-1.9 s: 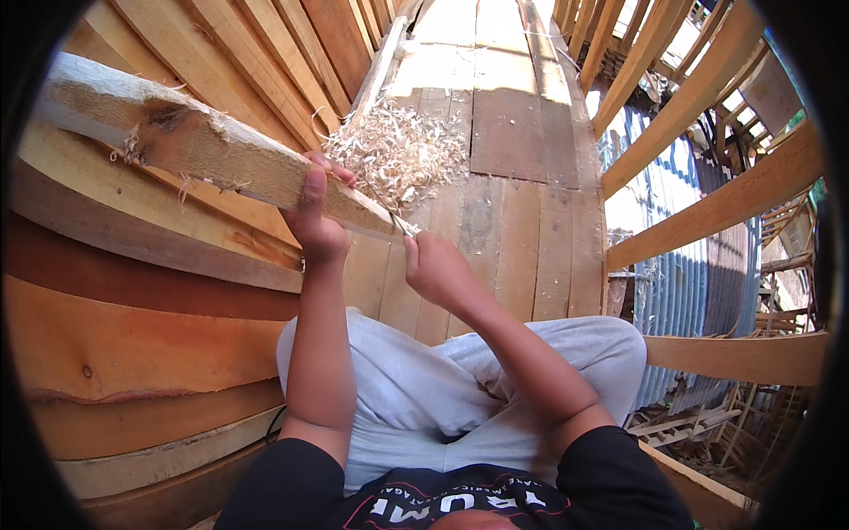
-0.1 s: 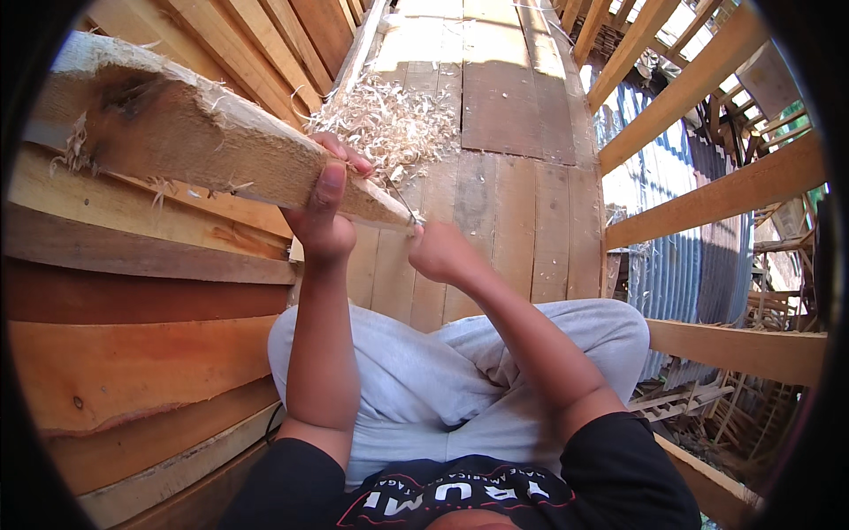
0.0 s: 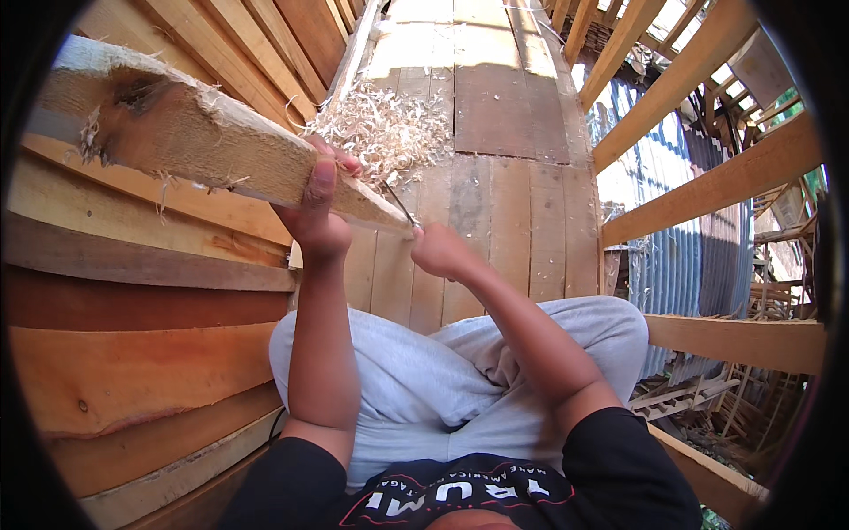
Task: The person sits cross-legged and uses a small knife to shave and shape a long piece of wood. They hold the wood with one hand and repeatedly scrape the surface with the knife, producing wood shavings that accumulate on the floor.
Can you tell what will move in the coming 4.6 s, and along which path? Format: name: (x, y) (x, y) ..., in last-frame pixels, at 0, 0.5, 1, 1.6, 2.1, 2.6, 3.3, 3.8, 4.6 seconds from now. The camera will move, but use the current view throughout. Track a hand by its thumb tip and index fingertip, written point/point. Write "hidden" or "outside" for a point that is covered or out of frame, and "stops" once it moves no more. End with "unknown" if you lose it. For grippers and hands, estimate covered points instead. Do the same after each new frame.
long tapered piece of wood: (239, 151) (226, 149) (221, 167) (243, 151) (243, 156) (236, 164) (243, 173) (244, 167) (217, 189)
small knife: (403, 209) (397, 211) (389, 216) (406, 206) (409, 221) (417, 226) (429, 238) (421, 231) (387, 221)
left hand: (319, 163)/(322, 149) (334, 177)/(337, 162) (302, 176)/(313, 162) (332, 180)/(339, 161) (327, 183)/(337, 162) (313, 193)/(331, 169) (314, 204)/(336, 176) (296, 174)/(314, 156) (249, 181)/(272, 167)
right hand: (415, 230)/(422, 252) (415, 235)/(425, 251) (410, 237)/(421, 254) (419, 235)/(428, 251) (429, 240)/(444, 259) (435, 247)/(451, 267) (437, 256)/(454, 270) (423, 241)/(434, 260) (398, 234)/(405, 248)

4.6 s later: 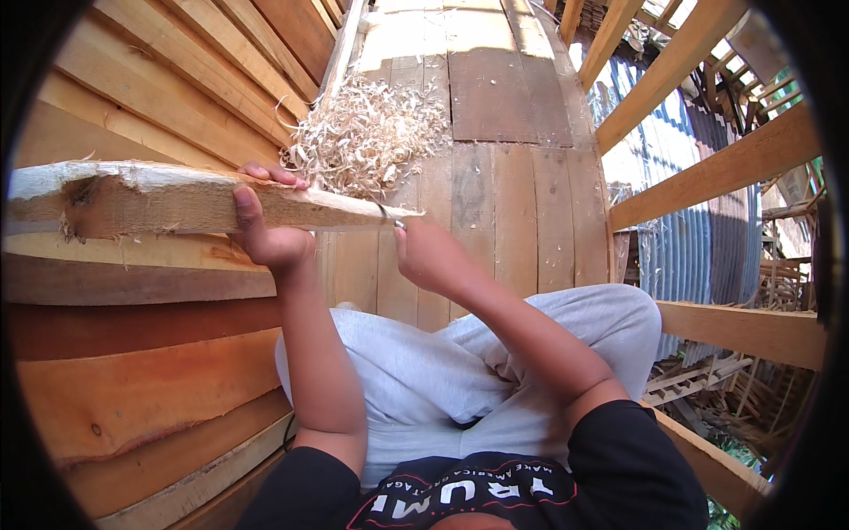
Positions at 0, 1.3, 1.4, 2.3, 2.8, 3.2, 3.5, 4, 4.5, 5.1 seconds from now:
long tapered piece of wood: (206, 201) (208, 206) (212, 199) (201, 200) (218, 180) (206, 187) (212, 183) (214, 180) (201, 187) (199, 183)
small knife: (389, 216) (393, 220) (414, 219) (390, 214) (413, 218) (384, 197) (401, 213) (421, 224) (404, 215) (401, 218)
left hand: (237, 191)/(261, 172) (254, 207)/(278, 179) (254, 202)/(279, 176) (240, 187)/(259, 173) (282, 174)/(289, 162) (261, 171)/(274, 164) (269, 172)/(280, 165) (279, 171)/(285, 159) (242, 169)/(259, 163) (259, 170)/(274, 159)
right hand: (401, 229)/(410, 243) (411, 233)/(422, 243) (412, 228)/(421, 238) (396, 228)/(408, 235) (409, 229)/(420, 239) (398, 228)/(409, 237) (402, 230)/(412, 235) (416, 232)/(427, 243) (407, 229)/(420, 238) (402, 227)/(412, 234)

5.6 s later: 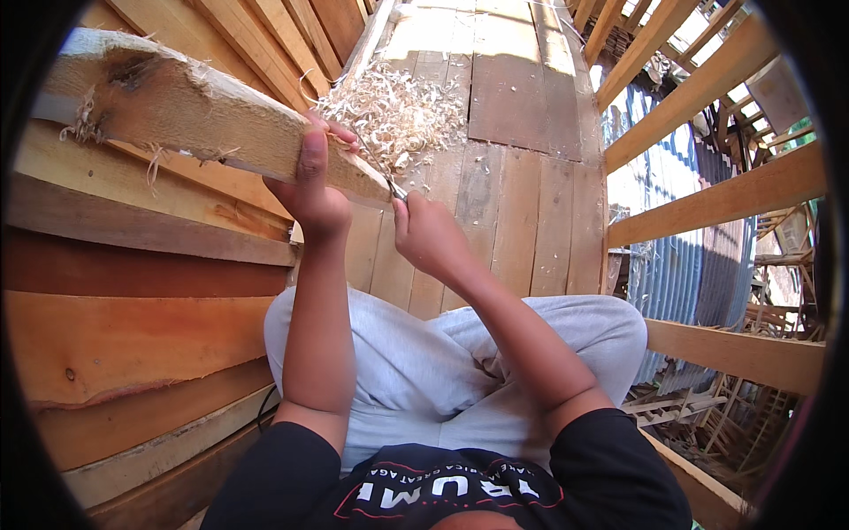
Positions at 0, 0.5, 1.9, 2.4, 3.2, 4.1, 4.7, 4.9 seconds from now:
long tapered piece of wood: (239, 129) (240, 122) (259, 126) (244, 128) (245, 130) (242, 128) (229, 144) (234, 136)
small knife: (385, 176) (436, 213) (405, 197) (386, 174) (379, 172) (412, 187) (375, 191) (378, 177)
left hand: (314, 130)/(318, 122) (310, 122)/(315, 117) (339, 130)/(336, 125) (317, 131)/(320, 124) (316, 131)/(318, 126) (309, 118)/(312, 118) (293, 131)/(305, 127) (291, 123)/(301, 116)
right hand: (408, 209)/(417, 220) (430, 219)/(437, 231) (413, 211)/(422, 225) (405, 209)/(416, 225) (405, 211)/(414, 222) (419, 216)/(425, 225) (396, 212)/(406, 221) (397, 210)/(404, 218)

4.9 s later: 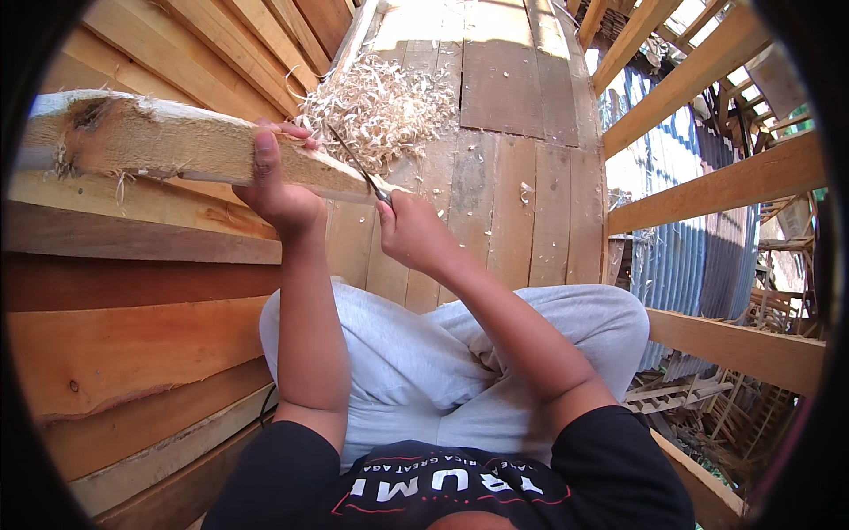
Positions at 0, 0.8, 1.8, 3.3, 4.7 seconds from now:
long tapered piece of wood: (210, 147) (199, 177) (211, 191) (223, 185) (223, 181)
small knife: (363, 172) (419, 171) (388, 170) (430, 170) (423, 167)
left hand: (263, 128)/(276, 119) (234, 160)/(239, 137) (236, 176)/(244, 161) (261, 156)/(264, 146) (257, 162)/(258, 147)
right hand: (384, 205)/(392, 212) (415, 185)/(418, 201) (397, 182)/(408, 211) (428, 179)/(429, 203) (420, 174)/(425, 201)

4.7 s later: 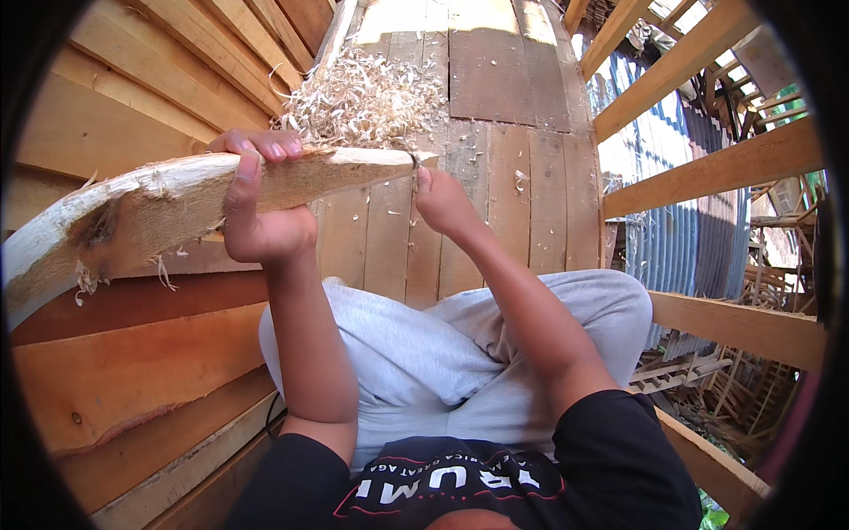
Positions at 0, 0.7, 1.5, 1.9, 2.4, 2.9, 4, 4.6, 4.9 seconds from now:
long tapered piece of wood: (212, 189) (207, 198) (191, 206) (166, 193) (169, 185) (170, 182) (206, 182) (202, 191) (196, 188)
small knife: (415, 162) (374, 168) (408, 168) (418, 166) (402, 152) (377, 146) (418, 162) (374, 163) (383, 160)
left hand: (247, 167)/(248, 151) (245, 178)/(245, 161) (281, 196)/(277, 170) (278, 178)/(278, 155) (267, 164)/(268, 149) (242, 155)/(244, 145) (254, 155)/(252, 138) (235, 174)/(238, 157) (230, 162)/(234, 147)
right hand: (413, 170)/(418, 196) (401, 175)/(408, 202) (413, 170)/(420, 191) (421, 170)/(425, 189) (417, 174)/(425, 205) (397, 170)/(406, 202) (422, 166)/(427, 196) (391, 171)/(403, 199) (397, 171)/(408, 196)

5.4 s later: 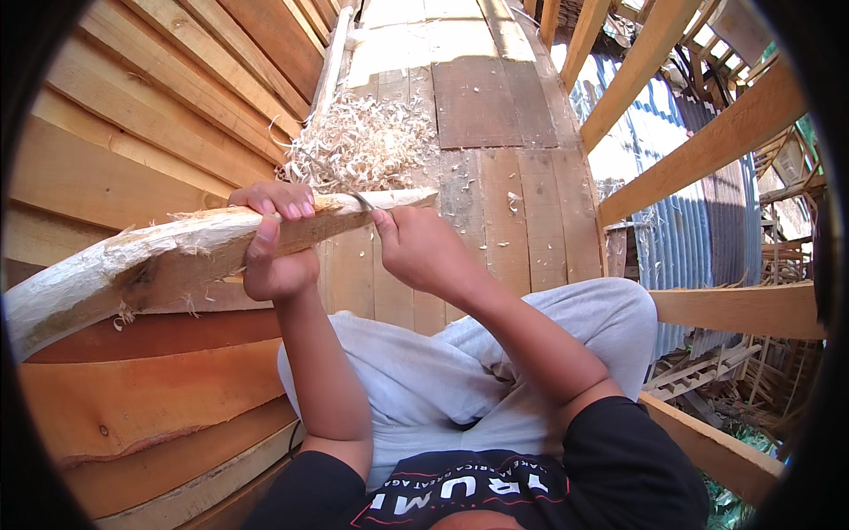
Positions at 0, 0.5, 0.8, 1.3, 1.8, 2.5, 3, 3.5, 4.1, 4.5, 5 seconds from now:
small knife: (365, 204) (362, 202) (420, 193) (385, 174) (396, 190) (428, 195) (380, 180) (428, 194) (441, 192) (422, 177) (416, 175)
left hand: (267, 227)/(265, 206) (237, 215)/(240, 205) (271, 215)/(269, 198) (271, 228)/(269, 207) (265, 249)/(266, 222) (264, 234)/(264, 211) (269, 236)/(268, 213) (263, 236)/(263, 213) (264, 226)/(263, 209) (255, 214)/(255, 201) (255, 217)/(255, 201)
right hand: (380, 213)/(396, 238) (377, 205)/(393, 233) (425, 198)/(433, 217) (408, 199)/(416, 227) (415, 202)/(431, 225) (433, 201)/(445, 228) (409, 201)/(426, 227) (439, 201)/(452, 222) (449, 206)/(464, 219) (436, 200)/(439, 197) (424, 194)/(426, 216)

